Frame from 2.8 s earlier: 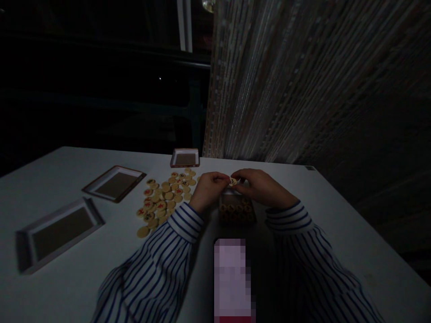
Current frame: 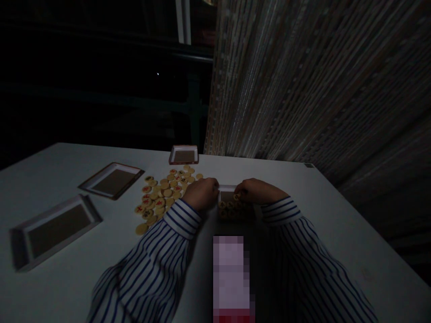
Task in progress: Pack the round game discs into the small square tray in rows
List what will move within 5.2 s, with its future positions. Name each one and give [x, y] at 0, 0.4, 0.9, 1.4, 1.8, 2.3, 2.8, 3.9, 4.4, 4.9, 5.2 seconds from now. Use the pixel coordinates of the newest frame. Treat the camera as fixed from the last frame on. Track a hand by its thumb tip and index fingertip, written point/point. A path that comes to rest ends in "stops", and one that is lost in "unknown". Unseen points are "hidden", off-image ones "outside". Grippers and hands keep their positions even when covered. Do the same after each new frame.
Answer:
left hand: [218, 190]/[218, 188] [219, 191]/[219, 189] [217, 191]/[218, 188] [218, 190]/[217, 188] [216, 190]/[216, 187] [216, 188]/[216, 186] [216, 182]/[215, 180] [174, 158]/[178, 156] [161, 166]/[163, 161] [162, 163]/[164, 159] [160, 150]/[161, 150]
right hand: [243, 198]/[235, 196] [241, 198]/[237, 197] [242, 198]/[237, 197] [243, 197]/[238, 196] [248, 194]/[242, 193] [246, 187]/[246, 189] [248, 183]/[246, 184] [237, 175]/[232, 172] [195, 176]/[195, 178] [183, 180]/[187, 181] [182, 182]/[187, 180]

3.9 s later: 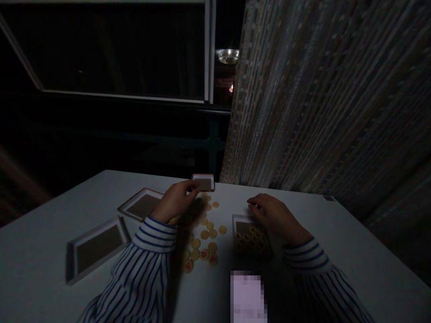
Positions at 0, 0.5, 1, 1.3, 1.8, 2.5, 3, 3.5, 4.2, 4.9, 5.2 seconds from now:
round wooden game disc with dark character: hidden hidden [200, 202] [201, 203] [201, 204] [206, 197] [217, 196] [220, 198] [229, 200] [238, 207] [238, 209]
left hand: [198, 189]/[200, 186] [185, 194]/[186, 189] [185, 192]/[186, 187] [186, 181]/[185, 180] [184, 176]/[187, 180] [181, 169]/[194, 177] [203, 175]/[212, 182] [221, 197]/[222, 194] [227, 199]/[230, 197] [235, 207]/[236, 205] [237, 210]/[237, 206]
right hand: [252, 207]/[247, 204] [212, 205]/[212, 206] [201, 208]/[204, 208] [200, 209]/[204, 208] [202, 209]/[206, 208] [205, 201]/[207, 196] [218, 202]/[217, 194] [220, 204]/[218, 194] [231, 206]/[227, 198] [237, 214]/[235, 205] [239, 215]/[237, 207]

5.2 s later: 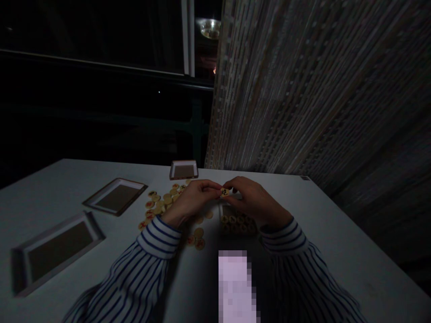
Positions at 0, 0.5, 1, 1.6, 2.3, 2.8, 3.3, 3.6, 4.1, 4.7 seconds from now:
round wooden game disc with dark character: [224, 192] [226, 195] [228, 197] [231, 207] [231, 210] stops
left hand: [222, 193]/[223, 190] [224, 193]/[226, 192] [223, 194]/[224, 192] [215, 197]/[215, 193] [216, 199]/[216, 196] [216, 198]/[216, 195] [216, 199]/[216, 195] [215, 199]/[215, 195] [211, 192]/[211, 189] [201, 182]/[201, 182]
right hand: [225, 198]/[223, 190] [228, 195]/[223, 192] [229, 202]/[225, 195] [233, 208]/[232, 209] [234, 210]/[234, 211] [234, 209]/[231, 210] [235, 210]/[231, 211] [236, 206]/[231, 205] [243, 193]/[239, 193] [240, 192]/[237, 193]

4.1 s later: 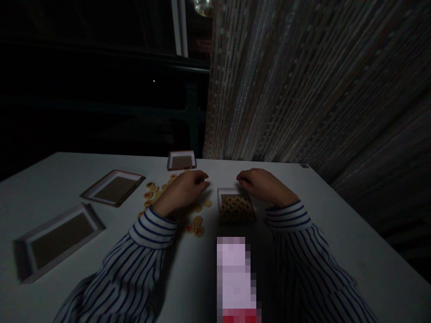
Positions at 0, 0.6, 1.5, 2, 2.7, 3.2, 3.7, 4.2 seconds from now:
left hand: [209, 181]/[209, 179] [198, 171]/[198, 171] [159, 181]/[159, 180] [137, 187]/[141, 189] [137, 185]/[141, 186] [132, 186]/[139, 181] stops
right hand: [242, 181]/[238, 182] [238, 181]/[236, 182] [232, 182]/[225, 181] [226, 186]/[220, 186] [229, 184]/[223, 182] [219, 177]/[217, 172] [162, 180]/[166, 181] [146, 185]/[155, 185]

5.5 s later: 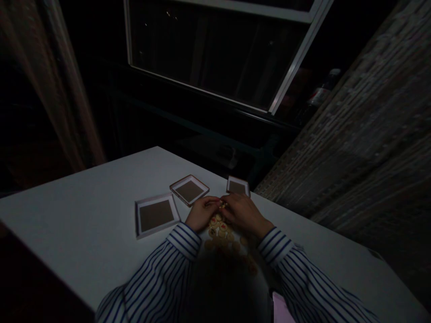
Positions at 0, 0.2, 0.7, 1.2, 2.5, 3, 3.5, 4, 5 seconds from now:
round wooden game disc with dark character: [222, 205] [223, 205] [227, 208] [234, 218] [273, 226] [273, 237] [277, 243] stops
left hand: [221, 203]/[222, 201] [224, 204]/[223, 201] [233, 212]/[229, 204] [239, 220]/[233, 216] [275, 227]/[274, 221] [277, 239]/[271, 233] [280, 245]/[275, 239] [278, 243]/[274, 238] [271, 256]/[274, 250]
right hand: [221, 209]/[221, 203] [225, 212]/[225, 203] [250, 217]/[248, 206] [275, 225]/[270, 218] [302, 240]/[292, 228] [297, 238]/[286, 228] [287, 243]/[276, 234] [280, 247]/[273, 238] [279, 244]/[274, 239]

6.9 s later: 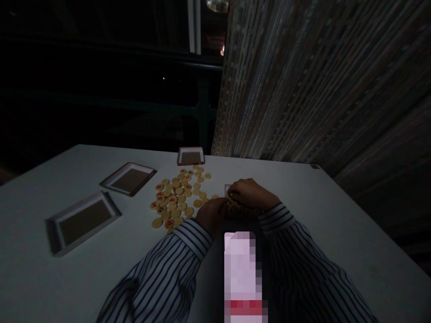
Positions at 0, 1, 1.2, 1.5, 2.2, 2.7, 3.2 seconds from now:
left hand: [225, 206]/[230, 200] [226, 206]/[230, 201] [225, 206]/[230, 201] [226, 206]/[229, 200] [225, 205]/[230, 201] [225, 203]/[229, 200] [203, 184]/[202, 181]
right hand: [234, 195]/[230, 195] [234, 195]/[230, 194] [234, 192]/[231, 192] [236, 189]/[234, 189] [239, 186]/[236, 187] [240, 184]/[236, 184] [239, 180]/[235, 179]

